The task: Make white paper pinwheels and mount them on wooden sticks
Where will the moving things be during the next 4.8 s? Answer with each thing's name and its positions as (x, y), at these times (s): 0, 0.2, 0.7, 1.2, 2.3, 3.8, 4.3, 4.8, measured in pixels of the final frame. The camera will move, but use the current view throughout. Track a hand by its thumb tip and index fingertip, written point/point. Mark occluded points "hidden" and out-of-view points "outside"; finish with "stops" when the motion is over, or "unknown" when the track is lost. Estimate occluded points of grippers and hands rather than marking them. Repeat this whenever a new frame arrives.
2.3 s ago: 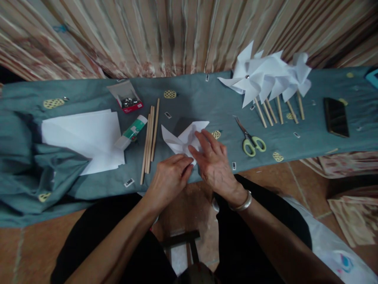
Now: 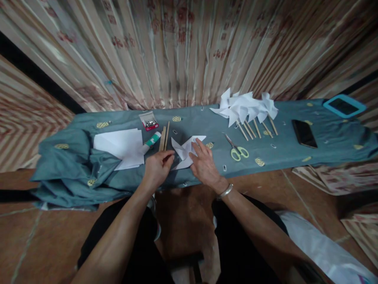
white paper pinwheel: (187, 152) (187, 152) (189, 151) (190, 153) (194, 147) (201, 152) (203, 158) (202, 160)
left hand: (173, 157)/(175, 154) (176, 153)/(173, 144) (181, 154)/(183, 153) (183, 152)/(187, 151) (197, 153)/(191, 146) (201, 154)/(195, 147) (201, 159)/(198, 156) (203, 161)/(198, 158)
right hand: (194, 164)/(188, 157) (196, 162)/(188, 156) (197, 159)/(188, 155) (198, 160)/(189, 155) (197, 168)/(193, 150) (199, 154)/(201, 148) (207, 161)/(204, 155) (204, 163)/(202, 156)

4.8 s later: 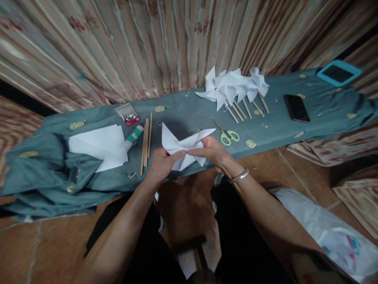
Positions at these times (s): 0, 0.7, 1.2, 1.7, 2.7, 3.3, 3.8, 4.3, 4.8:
white paper pinwheel: (187, 150) (178, 140) (184, 145) (185, 147) (179, 140) (180, 141) (180, 142) (179, 141) (161, 139)
left hand: (187, 151)/(183, 149) (180, 141)/(176, 140) (187, 147)/(183, 145) (186, 148)/(183, 146) (181, 141)/(177, 139) (184, 142)/(179, 140) (182, 143)/(180, 141) (182, 144)/(179, 141) (164, 141)/(161, 139)
right hand: (187, 153)/(187, 146) (193, 141)/(195, 133) (186, 150)/(190, 140) (185, 150)/(188, 143) (186, 149)/(188, 152) (189, 148)/(190, 153) (189, 148)/(190, 152) (188, 149)/(189, 152) (194, 142)/(193, 142)

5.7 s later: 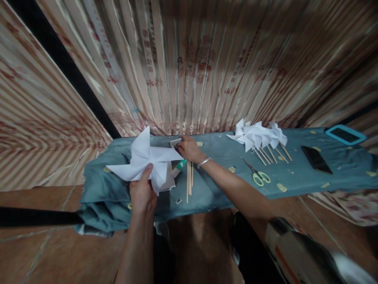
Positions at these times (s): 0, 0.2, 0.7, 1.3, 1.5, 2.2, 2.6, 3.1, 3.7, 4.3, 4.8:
white paper pinwheel: (149, 161) (152, 161) (160, 162) (160, 162) (167, 162) (190, 164) (197, 164) (204, 165) (218, 167) (218, 169) (218, 170)
small metal thumbtack: hidden hidden hidden hidden (199, 151) (230, 166) (221, 174) (241, 168) (224, 171) stops
left hand: (152, 164)/(146, 157) (154, 165)/(148, 158) (163, 166)/(157, 159) (163, 166)/(157, 159) (170, 166)/(164, 158) (195, 167)/(189, 162) (202, 167)/(196, 163) (208, 167)/(202, 164) (222, 170)/(218, 169) (222, 172)/(220, 173) (222, 174)/(220, 173)
right hand: (179, 148)/(178, 149) (176, 147)/(178, 146) (177, 147)/(177, 145) (182, 143)/(180, 145) (198, 152)/(196, 153) (232, 171)/(227, 168) (223, 173)/(222, 174) (239, 168)/(239, 168) (227, 173)/(225, 174) stops

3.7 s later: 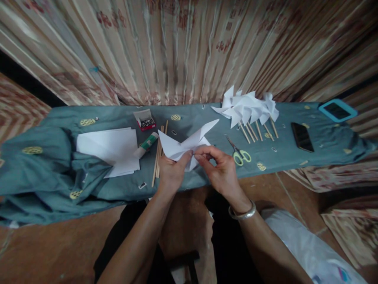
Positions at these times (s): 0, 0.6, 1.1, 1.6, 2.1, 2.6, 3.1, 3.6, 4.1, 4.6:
white paper pinwheel: (188, 148) (187, 151) (188, 151) (188, 152) (189, 152) (190, 153) (189, 153) (187, 152) (195, 158) (195, 159)
small metal thumbtack: (194, 153) (193, 154) (193, 155) (194, 156) (193, 157) (194, 158) (195, 158) (191, 156) (197, 161) (198, 162)
left hand: (192, 152)/(189, 151) (191, 154)/(190, 154) (192, 156)/(190, 155) (192, 156)/(191, 156) (192, 157)/(190, 158) (193, 159)/(191, 159) (193, 160)/(191, 158) (192, 156)/(188, 155) (199, 162)/(194, 156) (200, 162)/(194, 156)
right hand: (197, 156)/(194, 156) (195, 157)/(194, 157) (196, 158)/(194, 158) (196, 158)/(195, 159) (195, 159)/(195, 160) (193, 159)/(194, 161) (195, 159)/(196, 161) (207, 151)/(210, 151) (199, 163)/(202, 162) (199, 164)/(200, 160)

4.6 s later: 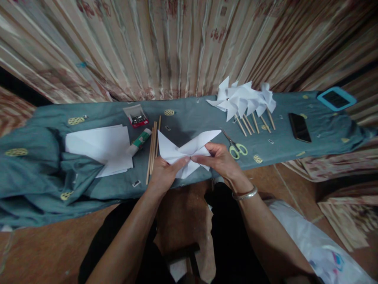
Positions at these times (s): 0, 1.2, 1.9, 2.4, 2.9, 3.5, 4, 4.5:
white paper pinwheel: (188, 155) (189, 154) (188, 153) (188, 152) (188, 152) (191, 152) (196, 154) (199, 155)
left hand: (193, 157)/(187, 151) (190, 157)/(186, 153) (188, 157)/(185, 155) (189, 155)/(186, 155) (192, 157)/(186, 155) (193, 156)/(193, 155) (161, 151)/(163, 143) (154, 148)/(157, 137)
right hand: (192, 160)/(193, 156) (190, 159)/(194, 158) (190, 158)/(193, 160) (190, 156)/(191, 154) (189, 156)/(191, 157) (194, 153)/(195, 155) (201, 155)/(200, 155) (205, 158)/(203, 160)

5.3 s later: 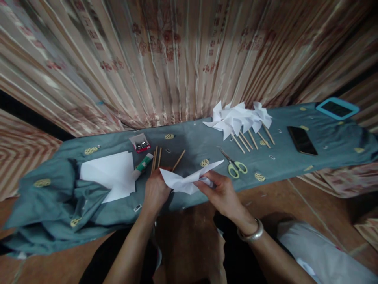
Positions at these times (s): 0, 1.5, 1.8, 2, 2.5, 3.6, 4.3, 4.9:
white paper pinwheel: (189, 181) (206, 189) (207, 188) (207, 187) (207, 187) (206, 188) (205, 180) (206, 172)
wooden stick: (172, 170) (197, 184) (198, 183) (198, 183) (198, 184) (198, 185) (182, 195) (184, 188)
left hand: (170, 178)/(172, 173) (180, 199)/(183, 202) unknown
right hand: (195, 182)/(195, 185) (224, 185)/(213, 177) (224, 184)/(214, 177) (224, 185)/(214, 177) (223, 185)/(213, 179) (224, 187)/(215, 180) (218, 179)/(213, 179) (209, 173)/(209, 172)

